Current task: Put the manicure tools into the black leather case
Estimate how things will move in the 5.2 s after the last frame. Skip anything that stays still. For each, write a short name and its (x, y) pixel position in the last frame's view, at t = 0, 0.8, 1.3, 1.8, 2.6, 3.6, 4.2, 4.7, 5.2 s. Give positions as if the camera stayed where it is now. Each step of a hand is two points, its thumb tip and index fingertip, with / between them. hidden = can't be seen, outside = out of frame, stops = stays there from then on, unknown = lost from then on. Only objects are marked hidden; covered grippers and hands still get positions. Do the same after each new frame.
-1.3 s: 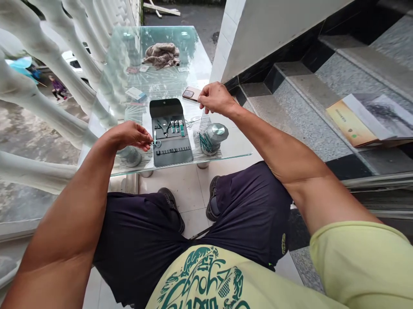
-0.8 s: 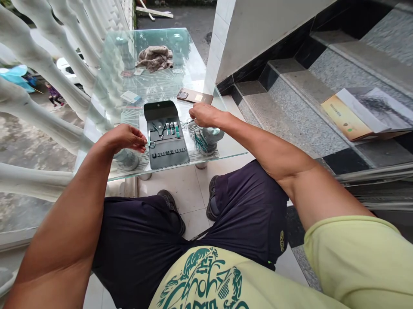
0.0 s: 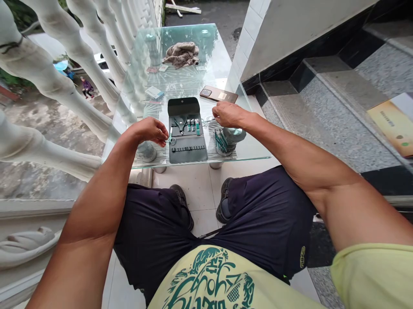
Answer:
small steel manicure scissors: (172, 140) (172, 137) (172, 133) (173, 129) (171, 127) hidden hidden hidden hidden
small steel manicure scissors: (208, 121) (208, 121) (208, 121) (208, 121) (208, 121) (211, 118) (187, 127) (175, 131) (175, 130)
left hand: (171, 143)/(167, 139) (174, 141)/(168, 135) (174, 139)/(169, 135) (170, 136)/(170, 134) (167, 127)/(164, 126) (179, 117)/(184, 107) (178, 138)/(183, 141) (169, 141)/(171, 146) (170, 141)/(174, 143)
right hand: (215, 119)/(214, 119) (215, 119)/(213, 119) (185, 145)/(186, 147) (180, 154)/(184, 155) (212, 113)/(209, 112) (215, 113)/(219, 110) (182, 116)/(188, 116) (188, 109)/(194, 111) (199, 115)/(199, 119)

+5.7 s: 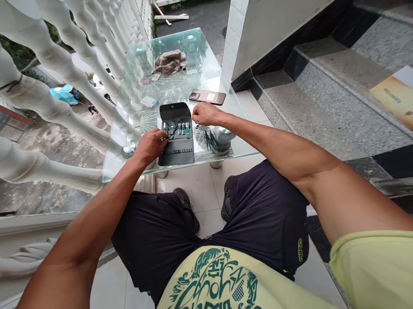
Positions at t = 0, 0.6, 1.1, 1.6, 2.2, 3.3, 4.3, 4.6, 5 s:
left hand: (166, 140)/(168, 140) (170, 141)/(163, 130) (171, 142)/(162, 130) (168, 139)/(163, 130) (161, 137)/(154, 130) (159, 133)/(156, 127) (156, 168)/(153, 168) (160, 165)/(155, 167) (164, 167)/(159, 166)
right hand: (196, 119)/(195, 124) (199, 119)/(199, 123) (207, 111)/(204, 115) (202, 122)/(200, 124) (204, 124)/(202, 126) (188, 129)/(189, 128) (182, 129)/(183, 128) (185, 128)/(187, 129) (188, 129)/(190, 130)

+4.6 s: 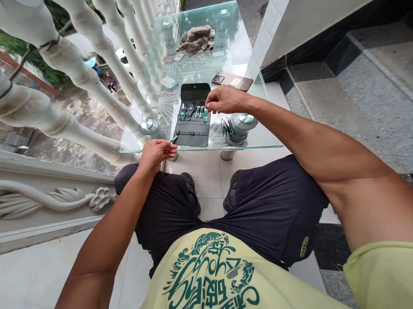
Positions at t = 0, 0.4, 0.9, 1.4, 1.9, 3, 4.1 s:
right hand: (203, 110)/(205, 111) (206, 111)/(207, 113) (207, 109)/(209, 111) (208, 110)/(208, 112) (213, 106)/(213, 108) (227, 104)/(227, 106) (238, 120)/(239, 118)

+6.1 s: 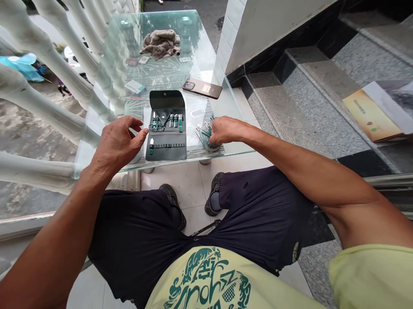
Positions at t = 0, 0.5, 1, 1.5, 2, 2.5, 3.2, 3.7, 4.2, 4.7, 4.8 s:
thin steel manicure pick: hidden (213, 126) (190, 127) (172, 137) (169, 134) (169, 135) (165, 132) (164, 132) (166, 131) stops
left hand: (147, 131)/(144, 128) (166, 128)/(162, 129) (193, 116)/(186, 120) (177, 133)/(169, 134) (177, 133)/(166, 132) (174, 133)/(166, 134) (165, 131)/(160, 133) (161, 130)/(159, 136) (164, 133)/(160, 139) stops
right hand: (214, 144)/(216, 141) (219, 135)/(223, 135) (188, 133)/(197, 133) (176, 143)/(182, 149) (167, 138)/(174, 143) (160, 137)/(172, 142) (170, 133)/(171, 141) (171, 134)/(175, 131) (171, 131)/(175, 130) (170, 129)/(174, 130) (169, 128)/(174, 129)

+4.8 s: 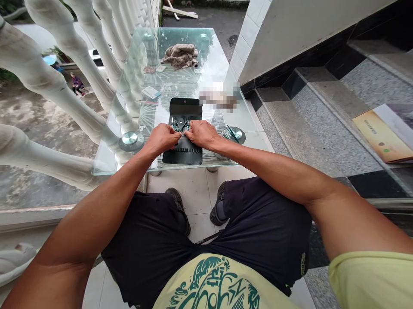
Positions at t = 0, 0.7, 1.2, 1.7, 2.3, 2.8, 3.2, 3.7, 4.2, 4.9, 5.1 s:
slim black manicure tool: hidden hidden hidden (229, 121) (197, 141) (198, 146) stops
left hand: (182, 137)/(178, 142) (169, 133)/(165, 137) (170, 134)/(166, 138) (166, 136)/(166, 136) (173, 145)/(168, 147) (175, 144)/(167, 143) (171, 137)/(168, 138) (174, 163)/(172, 161) (175, 167)/(173, 163) (168, 146)/(173, 146) (167, 145)/(171, 144)
right hand: (186, 132)/(190, 134) (233, 121)/(235, 125) (230, 132)/(231, 131) (226, 120)/(230, 123) (189, 135)/(197, 137) (191, 141)/(199, 143) (192, 142)/(199, 146) stops

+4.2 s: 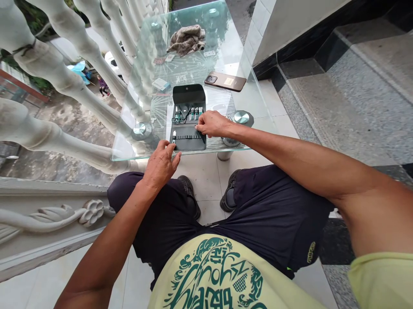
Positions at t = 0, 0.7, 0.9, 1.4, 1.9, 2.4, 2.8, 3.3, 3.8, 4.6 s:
slim black manicure tool: (200, 135) (200, 134) (200, 135) (201, 135) (200, 135) (200, 135) (204, 120) (178, 126) (175, 129) (177, 136)
left hand: (179, 154)/(178, 149) (172, 133)/(178, 134) (171, 133)/(176, 132) (169, 137)/(175, 137) (175, 156)/(177, 149) (167, 153)/(173, 151) (191, 145)/(196, 145) (165, 130)/(165, 136) (165, 134)/(167, 132) (176, 150)/(170, 145)
right hand: (198, 129)/(201, 135) (198, 129)/(201, 134) (198, 130)/(201, 134) (198, 129)/(201, 134) (199, 128)/(202, 135) (199, 129)/(201, 134) (197, 116)/(204, 117) (176, 120)/(180, 119) (172, 120)/(174, 119) (175, 132)/(176, 132)

